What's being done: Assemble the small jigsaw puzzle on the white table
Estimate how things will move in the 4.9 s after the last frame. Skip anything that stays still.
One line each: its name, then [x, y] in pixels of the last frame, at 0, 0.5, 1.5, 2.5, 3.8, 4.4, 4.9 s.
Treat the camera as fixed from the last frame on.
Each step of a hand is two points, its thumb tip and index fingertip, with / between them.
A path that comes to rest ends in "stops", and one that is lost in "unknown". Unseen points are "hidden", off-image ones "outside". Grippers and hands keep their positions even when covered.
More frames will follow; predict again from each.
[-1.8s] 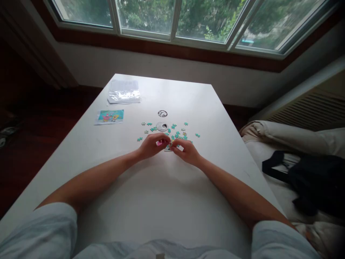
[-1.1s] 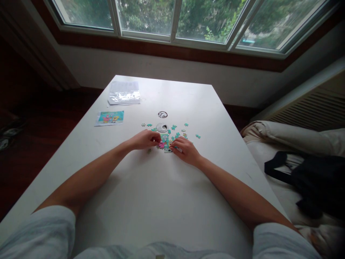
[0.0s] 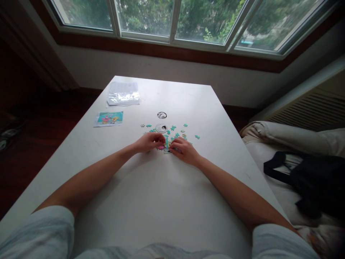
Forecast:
left hand: [164, 144]/[164, 144] [159, 140]/[162, 140] [159, 141]/[161, 143] [161, 144]/[165, 143] [163, 145]/[165, 143] [155, 135]/[162, 137] [138, 125]/[143, 125]
right hand: [170, 150]/[170, 151] [169, 150]/[170, 151] [174, 152]/[170, 153] [168, 151]/[165, 153] [166, 152]/[163, 153] [172, 146]/[167, 143] [174, 143]/[172, 144]

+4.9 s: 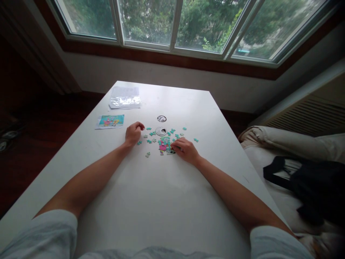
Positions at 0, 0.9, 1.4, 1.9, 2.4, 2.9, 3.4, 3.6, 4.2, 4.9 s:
yellowish jigsaw piece: [182, 135] [183, 136] [184, 138] [186, 136] [186, 136] [177, 140] [169, 147] [166, 150] [163, 151] [163, 152]
left hand: [138, 128]/[144, 128] [151, 135]/[153, 134] [156, 143]/[159, 143] [157, 145]/[163, 141] [158, 145]/[161, 140] [160, 146]/[160, 141] stops
right hand: [174, 145]/[171, 147] [184, 139]/[184, 138] [186, 140]/[185, 139] [187, 139]/[185, 137] [187, 138]/[187, 136] [178, 140]/[180, 139] [169, 148]/[172, 149] [168, 151]/[169, 152] [166, 152]/[163, 152] [165, 153]/[163, 153]

